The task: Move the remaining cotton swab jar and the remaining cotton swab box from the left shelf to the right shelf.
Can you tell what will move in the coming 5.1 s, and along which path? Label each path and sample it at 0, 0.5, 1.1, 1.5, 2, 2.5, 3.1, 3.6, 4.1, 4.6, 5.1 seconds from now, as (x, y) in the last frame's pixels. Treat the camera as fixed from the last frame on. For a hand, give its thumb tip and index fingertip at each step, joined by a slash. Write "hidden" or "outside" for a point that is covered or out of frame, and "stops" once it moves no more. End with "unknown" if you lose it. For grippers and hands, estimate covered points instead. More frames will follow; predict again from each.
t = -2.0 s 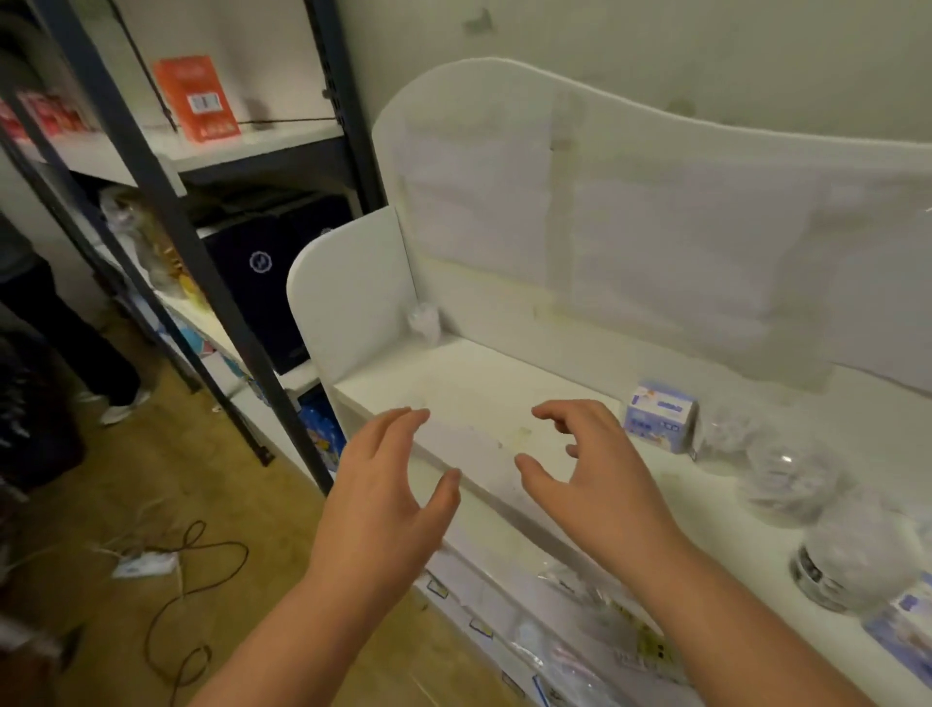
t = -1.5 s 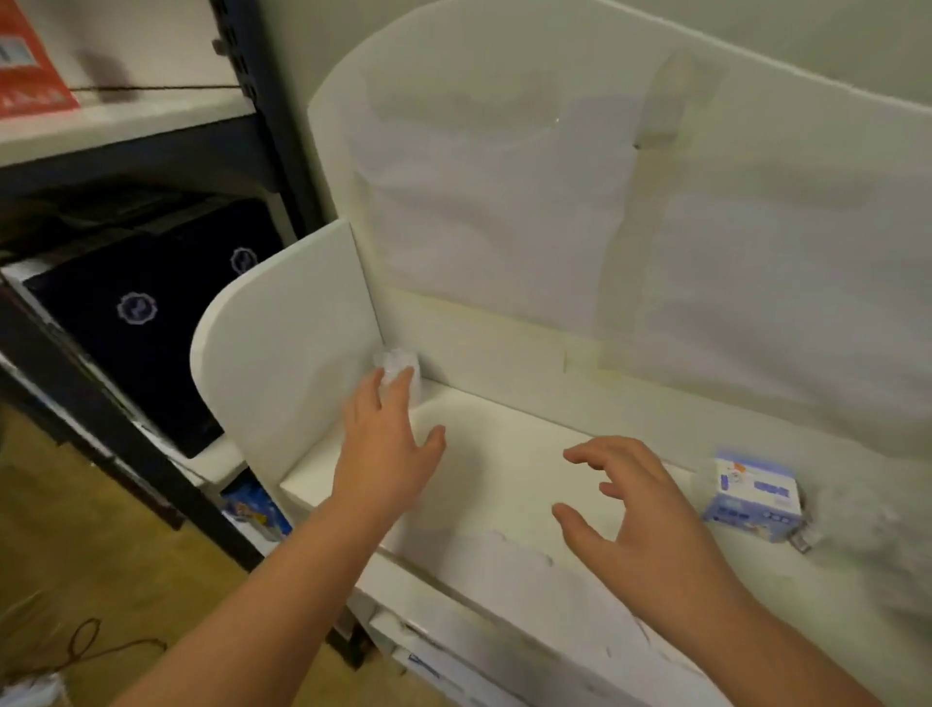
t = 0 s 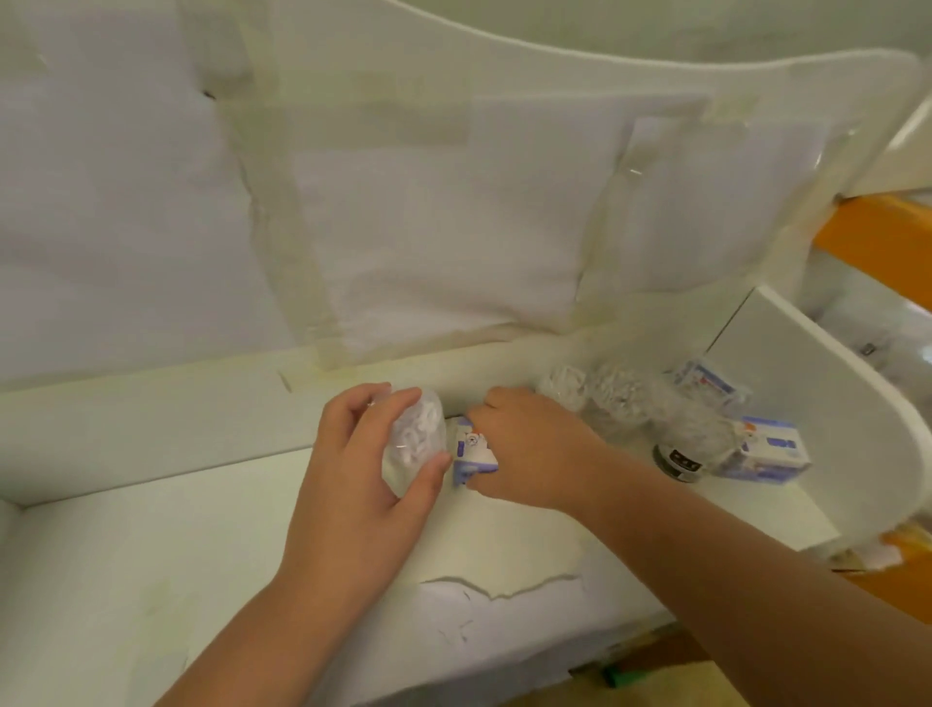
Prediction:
small clear cotton swab jar: (414, 437) (673, 519) outside outside outside outside outside stops
blue and white cotton swab box: (473, 450) (756, 532) outside outside outside outside outside outside outside outside outside
left hand: (444, 461)/(420, 391) (711, 563)/(666, 457) outside outside outside outside outside outside outside outside outside
right hand: (462, 473)/(475, 437) (782, 582)/(760, 472) outside outside outside outside outside outside outside outside outside

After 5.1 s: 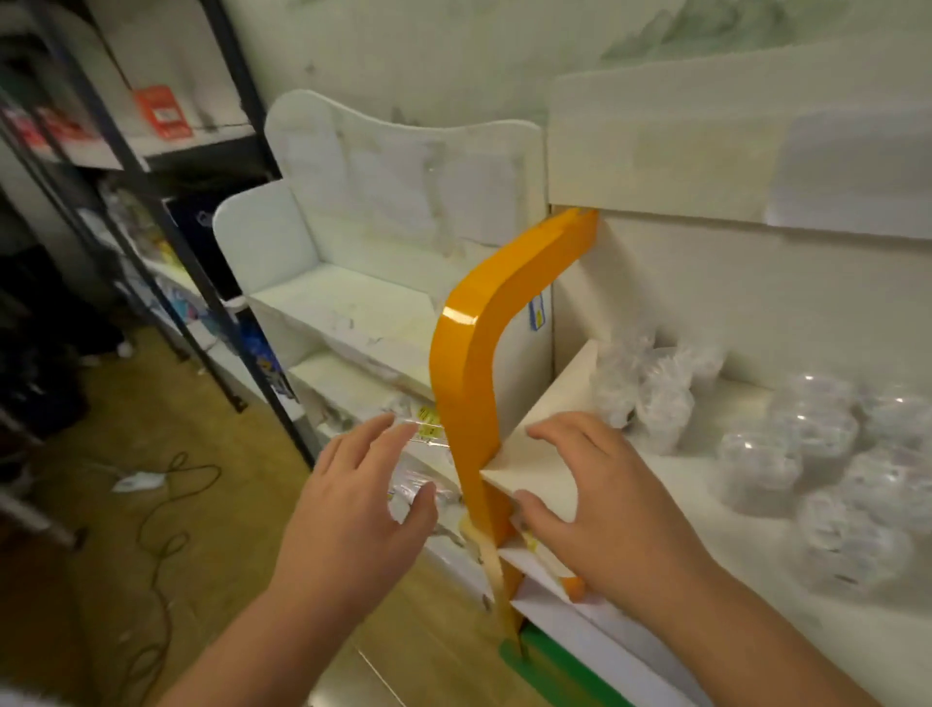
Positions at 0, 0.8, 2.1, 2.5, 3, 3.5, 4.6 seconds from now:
cotton swab jar with black label: (445, 325) (445, 325) (424, 317) (393, 295) (374, 310) (364, 438) (643, 459)
blue and white cotton swab box: (455, 340) (455, 340) (462, 339) (452, 347) (386, 396) (395, 603) (757, 637)
left hand: (433, 488)/(414, 422) (297, 372)/(302, 331) (421, 333)/(438, 300) (391, 310)/(407, 277) (368, 331)/(391, 292) (350, 484)/(373, 425) (640, 488)/(659, 430)
right hand: (518, 494)/(520, 430) (332, 387)/(348, 356) (446, 349)/(470, 322) (434, 346)/(465, 336) (367, 380)/(413, 374) (354, 550)/(443, 585) (695, 620)/(787, 605)

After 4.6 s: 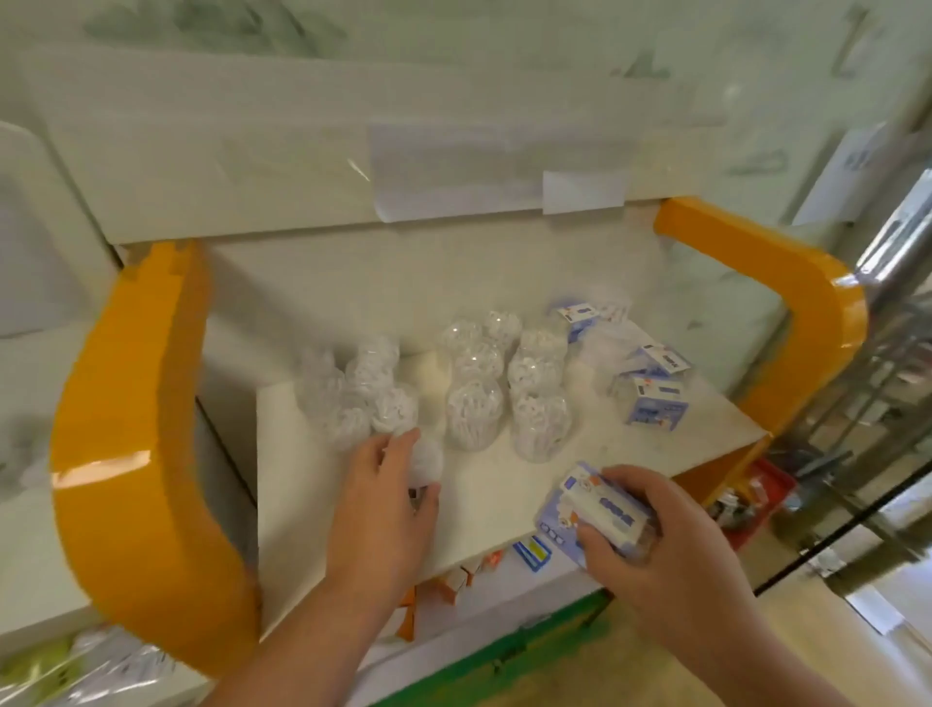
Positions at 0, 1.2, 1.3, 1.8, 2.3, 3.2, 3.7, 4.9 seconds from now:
cotton swab jar with black label: (421, 464) (404, 431) stops
blue and white cotton swab box: (599, 515) (755, 383) (749, 389) (693, 387) (698, 379) hidden hidden hidden
left hand: (434, 488)/(416, 430) (579, 442)/(573, 389) (613, 439)/(608, 390) (641, 443)/(630, 399) (627, 443)/(618, 397) outside outside outside
right hand: (578, 543)/(599, 479) (742, 394)/(754, 365) (732, 401)/(749, 373) (677, 400)/(694, 371) (688, 405)/(696, 361) (434, 586)/(385, 513) outside outside

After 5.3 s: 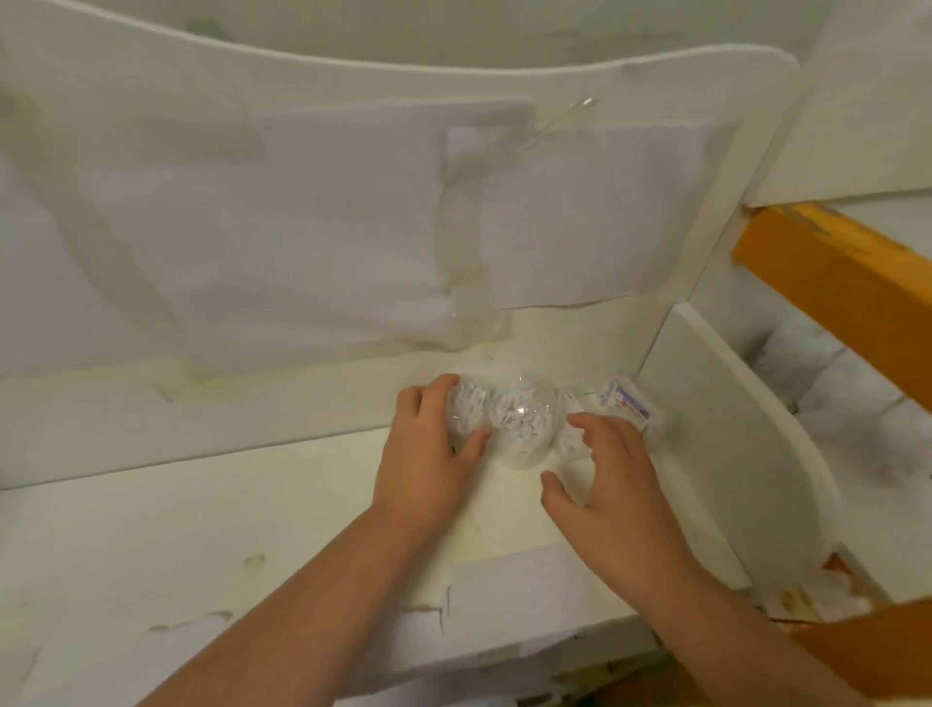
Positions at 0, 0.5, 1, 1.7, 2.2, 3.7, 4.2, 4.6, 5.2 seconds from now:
small clear cotton swab jar: (467, 407) (418, 431) (514, 456) outside outside outside outside stops
wide domed clear cotton swab jar: (524, 418) (512, 418) (646, 515) hidden outside outside hidden hidden hidden
left hand: (489, 429)/(458, 374) (439, 454)/(410, 386) (546, 498)/(518, 405) unknown
right hand: (546, 481)/(565, 418) (485, 437)/(520, 371) (614, 559)/(678, 457) unknown

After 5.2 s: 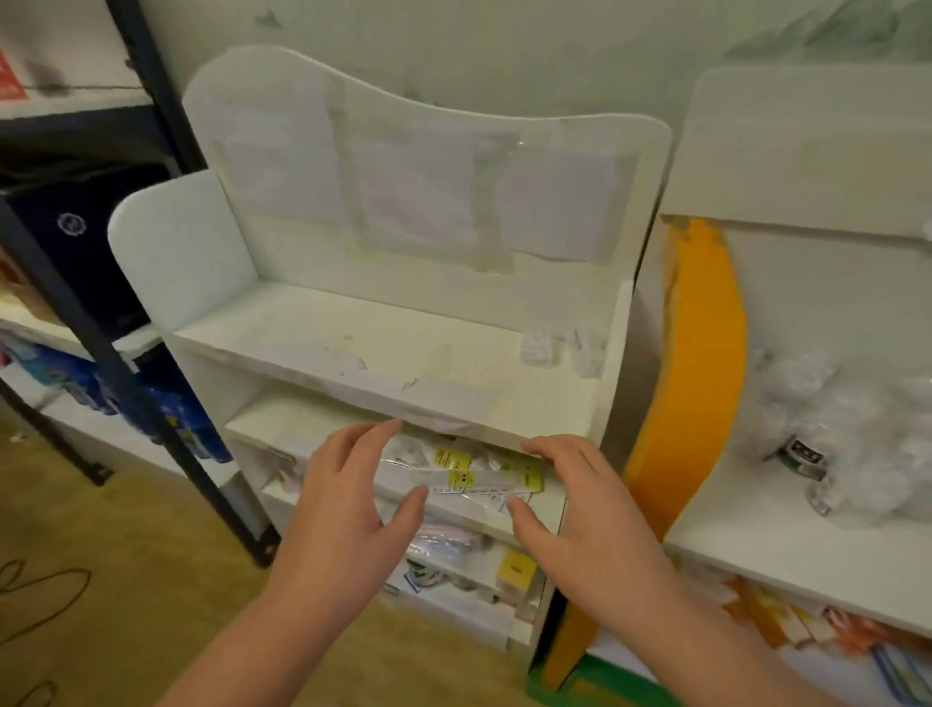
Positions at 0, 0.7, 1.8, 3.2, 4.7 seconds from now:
small clear plastic swab pack: (539, 346) (539, 346) (507, 340) outside outside
flat clear swab box with label: (585, 351) (585, 351) (560, 347) outside outside
left hand: (422, 489)/(400, 418) (483, 350)/(478, 308) (494, 352)/(508, 332) outside/(927, 697) outside
right hand: (508, 501)/(510, 440) (501, 371)/(515, 342) (556, 349)/(582, 336) outside outside

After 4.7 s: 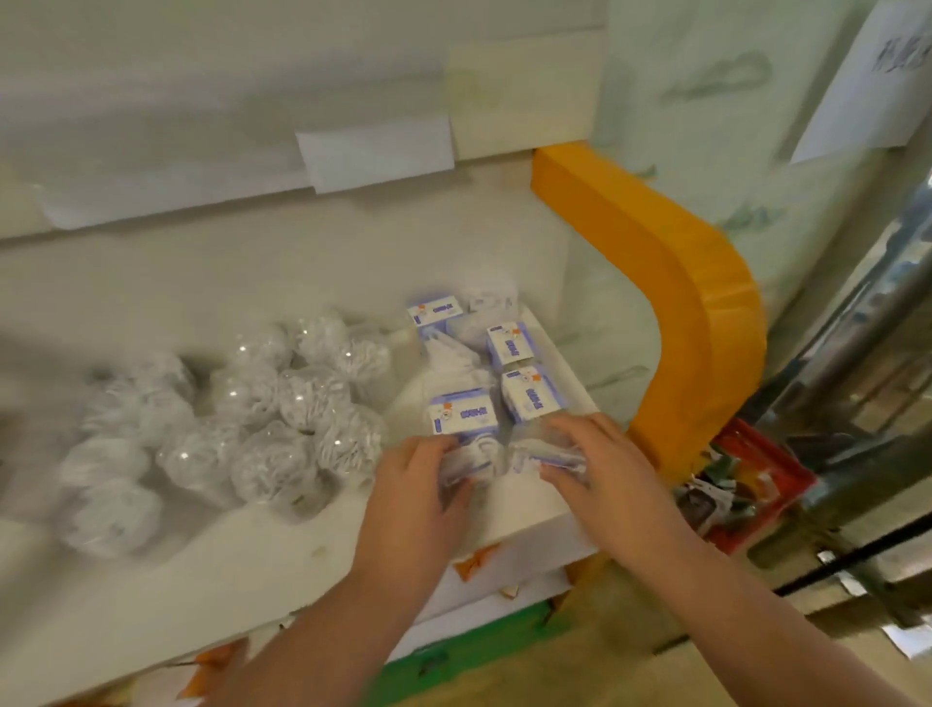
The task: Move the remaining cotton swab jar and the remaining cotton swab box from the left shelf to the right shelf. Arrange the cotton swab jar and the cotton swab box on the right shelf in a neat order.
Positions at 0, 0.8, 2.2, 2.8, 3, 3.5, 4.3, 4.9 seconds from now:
small clear plastic swab pack: (472, 461) (482, 433) (448, 435) (448, 435) (448, 435) hidden hidden hidden
flat clear swab box with label: (548, 458) (538, 423) hidden (395, 454) hidden hidden hidden hidden
left hand: (470, 484)/(462, 445) (449, 473)/(459, 432) (356, 510)/(346, 451) (47, 581)/(22, 523) (3, 530)/outside (56, 450)/(46, 409) (42, 417)/(34, 387) (118, 391)/(78, 371)
right hand: (544, 469)/(540, 422) (527, 435)/(526, 387) (433, 473)/(422, 406) (115, 547)/(100, 484) (61, 486)/(51, 428) (111, 420)/(106, 388) (121, 381)/(134, 352) (115, 414)/(118, 362)

